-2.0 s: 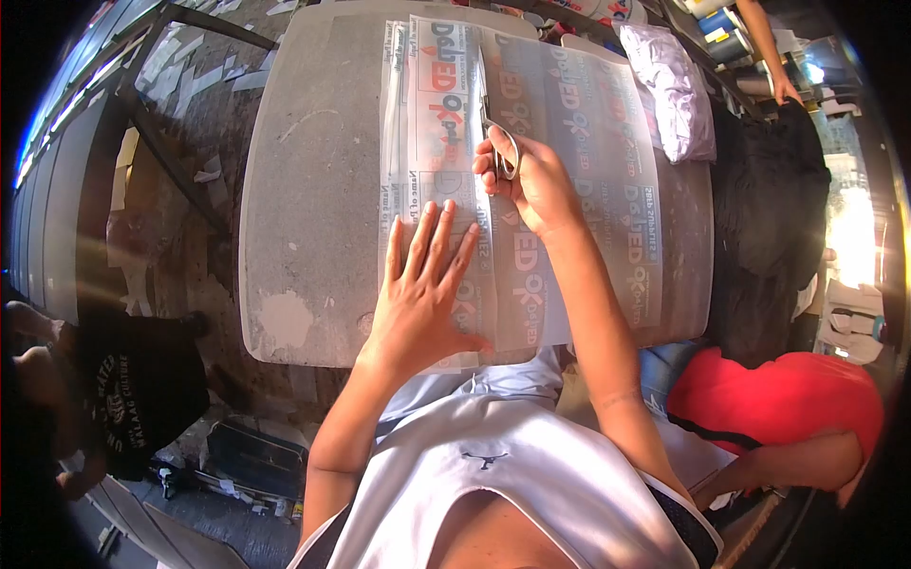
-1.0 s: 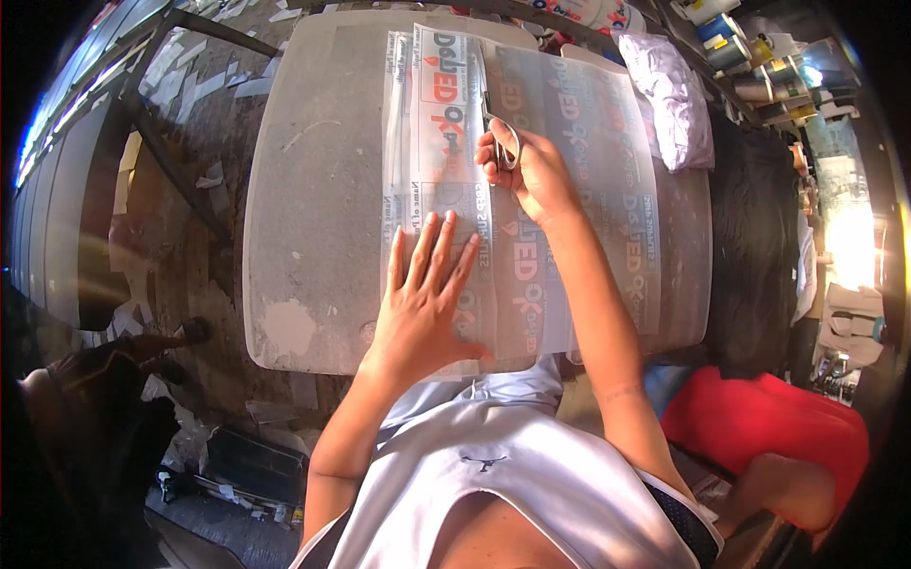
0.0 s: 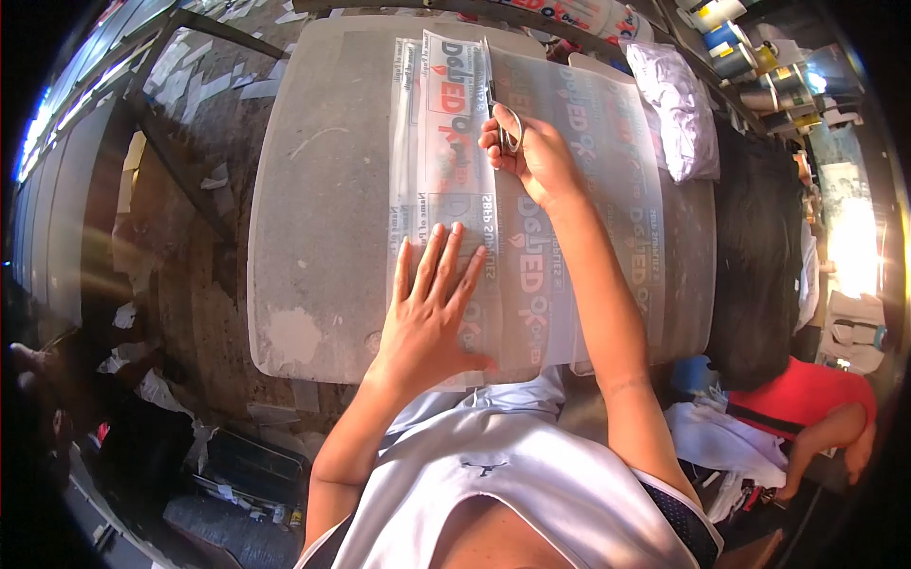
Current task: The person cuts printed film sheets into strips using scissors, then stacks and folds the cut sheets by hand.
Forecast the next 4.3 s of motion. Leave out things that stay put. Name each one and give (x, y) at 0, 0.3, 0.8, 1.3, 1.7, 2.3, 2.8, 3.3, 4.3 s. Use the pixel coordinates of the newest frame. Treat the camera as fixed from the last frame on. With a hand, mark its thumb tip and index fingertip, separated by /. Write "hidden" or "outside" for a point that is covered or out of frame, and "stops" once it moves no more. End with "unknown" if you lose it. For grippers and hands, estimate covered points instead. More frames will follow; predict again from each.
metal scissors: (498, 111) (497, 101) (643, 126) (678, 297) (660, 295) (651, 311) (595, 355) (577, 377) (523, 455)
wide translucent printed film sheet: (584, 196) (584, 196) (584, 196) (584, 196) (577, 219) (551, 213) (512, 211) (512, 219) (528, 242)
narrow printed film strip: (457, 196) (457, 196) (465, 218) (556, 333) (675, 482) (675, 482) hidden hidden hidden
left hand: (489, 366)/(483, 249) (488, 368)/(483, 247) (486, 370)/(489, 256) (518, 255)/(487, 205) (514, 265)/(505, 217) (484, 231)/(473, 222) (430, 233)/(415, 231) (464, 290)/(466, 249) (486, 298)/(484, 263)
right hand: (504, 105)/(490, 128) (500, 93)/(489, 118) (661, 147)/(628, 160) (682, 317)/(659, 319) (656, 319)/(637, 324) (649, 337)/(628, 339) (595, 388)/(577, 390) (583, 403)/(561, 409) (531, 490)/(522, 493)

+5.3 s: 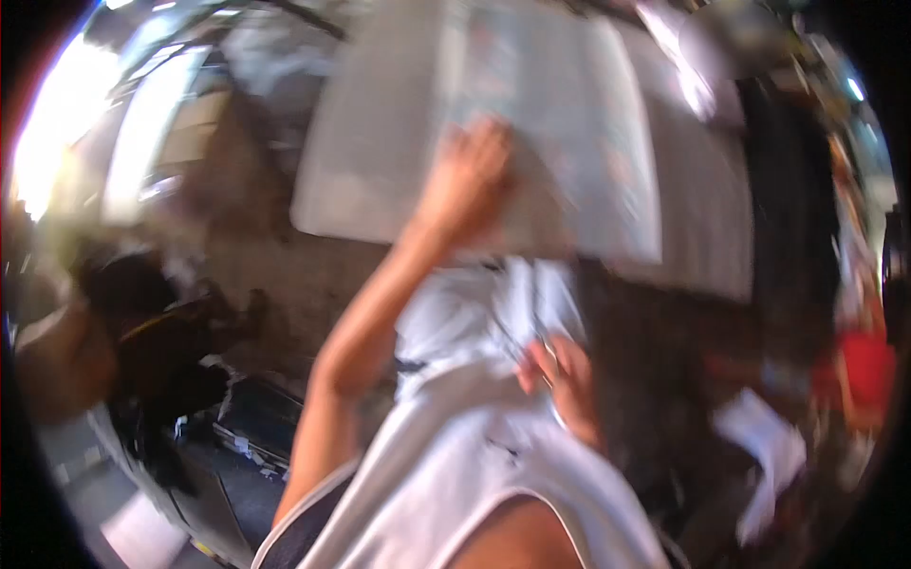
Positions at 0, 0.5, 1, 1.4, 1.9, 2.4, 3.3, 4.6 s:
metal scissors: (539, 334) (537, 319) (545, 326) (544, 306) (572, 308) (618, 295) (661, 299) (629, 312)
wide translucent printed film sheet: (548, 135) (516, 93) (528, 102) (541, 128) (535, 127) (599, 146) (598, 156) (583, 170)
left hand: (507, 179)/(508, 137) (511, 181)/(508, 140) (524, 195)/(515, 135) (511, 187)/(524, 151) (514, 190)/(524, 149) (493, 184)/(520, 144) (501, 192)/(518, 148) (521, 181)/(541, 145)
right hand: (535, 341)/(530, 360) (545, 346)/(531, 356) (545, 347)/(535, 357) (547, 346)/(534, 357) (565, 357)/(558, 358) (615, 316)/(584, 331) (659, 327)/(619, 337) (641, 353)/(609, 350)

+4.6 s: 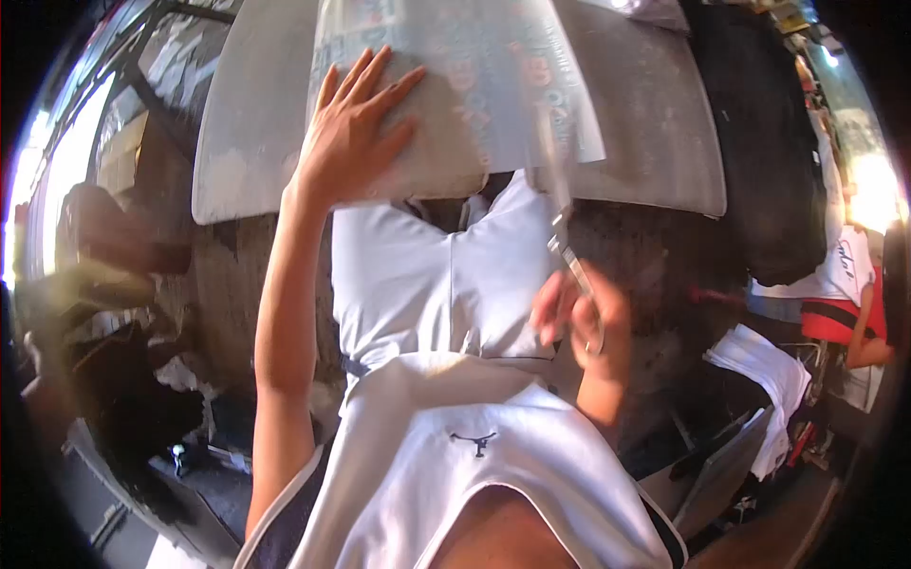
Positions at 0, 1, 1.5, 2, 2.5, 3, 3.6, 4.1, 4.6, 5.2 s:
metal scissors: (564, 249) (477, 285) (460, 252) (451, 257) (448, 245) (449, 241) (438, 215) stops
wide translucent printed film sheet: (463, 78) (452, 100) (450, 106) (480, 52) (478, 47) (482, 42) (431, 75) (428, 85) (428, 50) (431, 76)
left hand: (403, 117)/(418, 70) (399, 118)/(417, 61) (397, 124)/(396, 61) (386, 119)/(395, 60) (387, 115)/(393, 58) (385, 112)/(391, 57) (375, 110)/(378, 56) (392, 133)/(385, 61) (394, 137)/(388, 53) (394, 135)/(390, 54)
right hand: (587, 304)/(550, 304) (498, 336)/(491, 359) (457, 307)/(460, 317) (450, 305)/(441, 317) (453, 303)/(441, 307) (453, 289)/(444, 312) (447, 272)/(436, 276) (455, 287)/(442, 288) stops

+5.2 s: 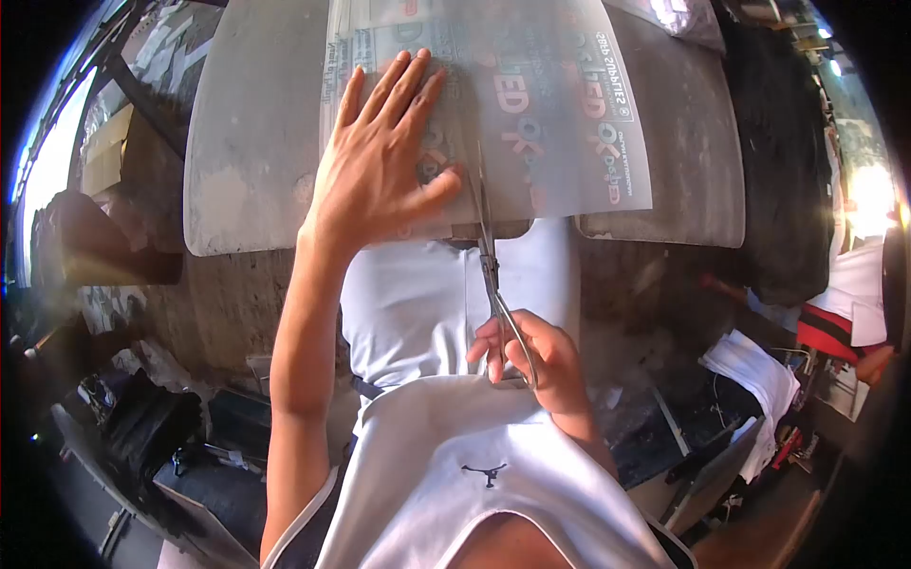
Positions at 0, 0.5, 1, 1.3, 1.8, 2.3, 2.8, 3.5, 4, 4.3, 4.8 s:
metal scissors: (490, 270) (492, 271) (496, 280) (495, 277) (496, 278) (495, 274) (497, 283) (497, 276) (508, 278) (508, 283) (499, 283)
wide translucent printed film sheet: (491, 100) (494, 132) (493, 124) (487, 102) (494, 82) (494, 103) (464, 174) (484, 169) (491, 142) (495, 145) (493, 119)
left hand: (441, 166)/(441, 65) (463, 174)/(444, 77) (477, 183)/(447, 75) (473, 184)/(442, 72) (475, 209)/(446, 72) (464, 211)/(447, 74) (467, 212)/(428, 75) (474, 217)/(436, 77) (475, 197)/(432, 72) (469, 193)/(440, 72) (470, 214)/(446, 81)
right hand: (506, 346)/(482, 336) (500, 344)/(481, 332) (512, 349)/(490, 342) (510, 351)/(490, 344) (518, 348)/(494, 348) (517, 344)/(493, 345) (508, 351)/(492, 345) (504, 345)/(492, 338) (519, 346)/(508, 341) (518, 351)/(506, 351) (512, 349)/(499, 354)

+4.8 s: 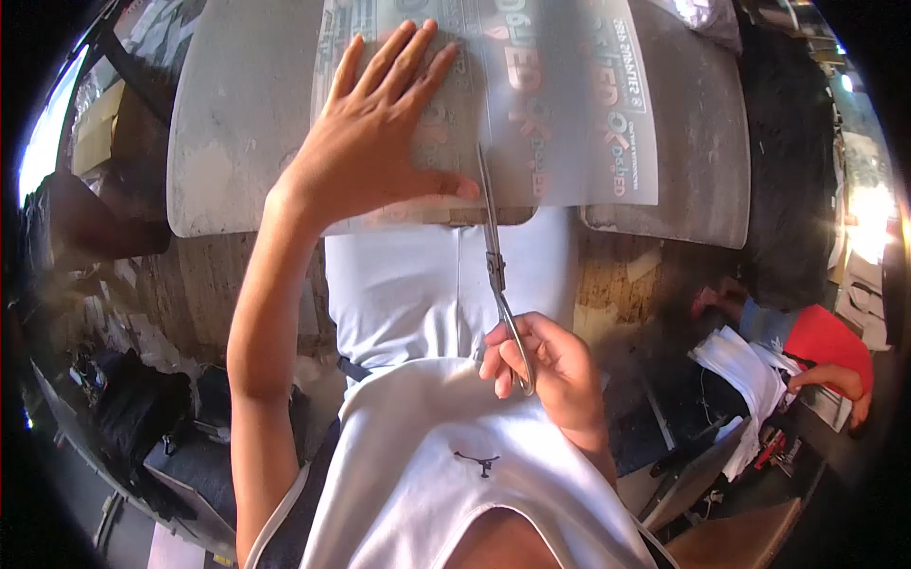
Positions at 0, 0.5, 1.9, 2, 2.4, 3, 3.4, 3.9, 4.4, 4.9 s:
metal scissors: (495, 270) (494, 269) (495, 227) (493, 227) (491, 219) (490, 192) (490, 182) (490, 181) (482, 172) (486, 166)
wide translucent printed film sheet: (498, 92) (496, 72) (496, 97) (494, 97) (491, 100) (500, 98) (500, 103) (498, 106) (494, 89) (491, 71)
left hand: (467, 193)/(449, 49) (464, 205)/(453, 45) (472, 206)/(460, 44) (471, 205)/(461, 45) (471, 202)/(465, 43) (468, 207)/(459, 39) (467, 206)/(465, 40) (468, 211)/(461, 46) unknown
right hand: (507, 342)/(492, 346) (503, 341)/(490, 346) (494, 287)/(489, 302) (492, 284)/(484, 297) (494, 279)/(484, 291) (508, 252)/(481, 273) (504, 244)/(483, 264) (499, 237)/(484, 256) (490, 234)/(477, 249) (491, 229)/(476, 247)

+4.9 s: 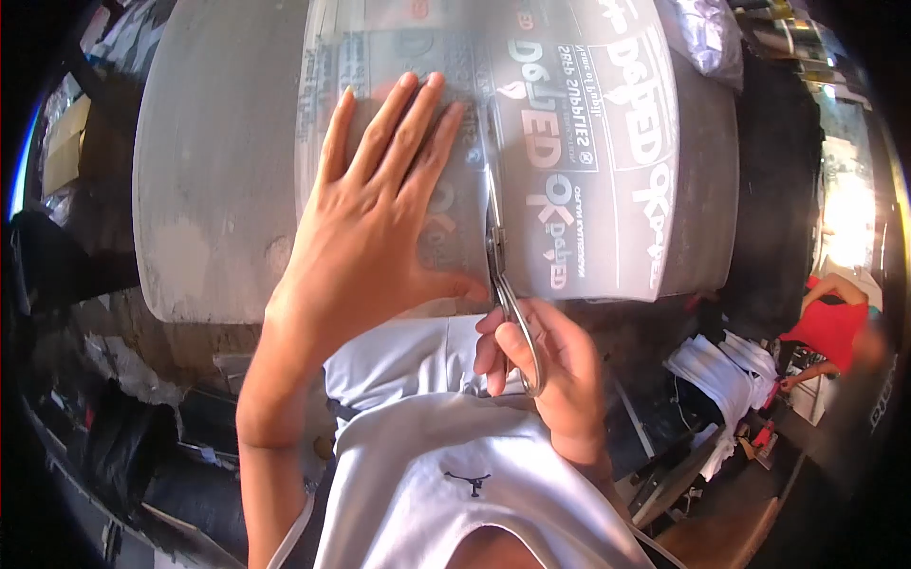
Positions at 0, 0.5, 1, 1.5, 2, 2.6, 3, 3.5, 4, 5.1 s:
metal scissors: (497, 249) (494, 288) (498, 285) (506, 270) (504, 272) (502, 249) (502, 247) (501, 238) (496, 254) (494, 208)
wide translucent printed film sheet: (510, 142) (475, 137) (479, 145) (488, 34) (494, 43) (525, 166) (507, 146) (503, 146) (499, 146) (552, 123)
left hand: (470, 294)/(460, 104) (467, 295)/(442, 119) (466, 288)/(452, 115) (470, 300)/(454, 109) (474, 306)/(459, 114) (471, 290)/(480, 116) (460, 296)/(461, 112) unknown
right hand: (504, 325)/(483, 332) (498, 327)/(477, 332) (499, 321)/(481, 324) (511, 332)/(495, 336) (518, 325)/(493, 330) (505, 324)/(496, 333) (511, 324)/(496, 328) (507, 311)/(488, 315) (507, 304)/(487, 313) (512, 273)/(483, 289)

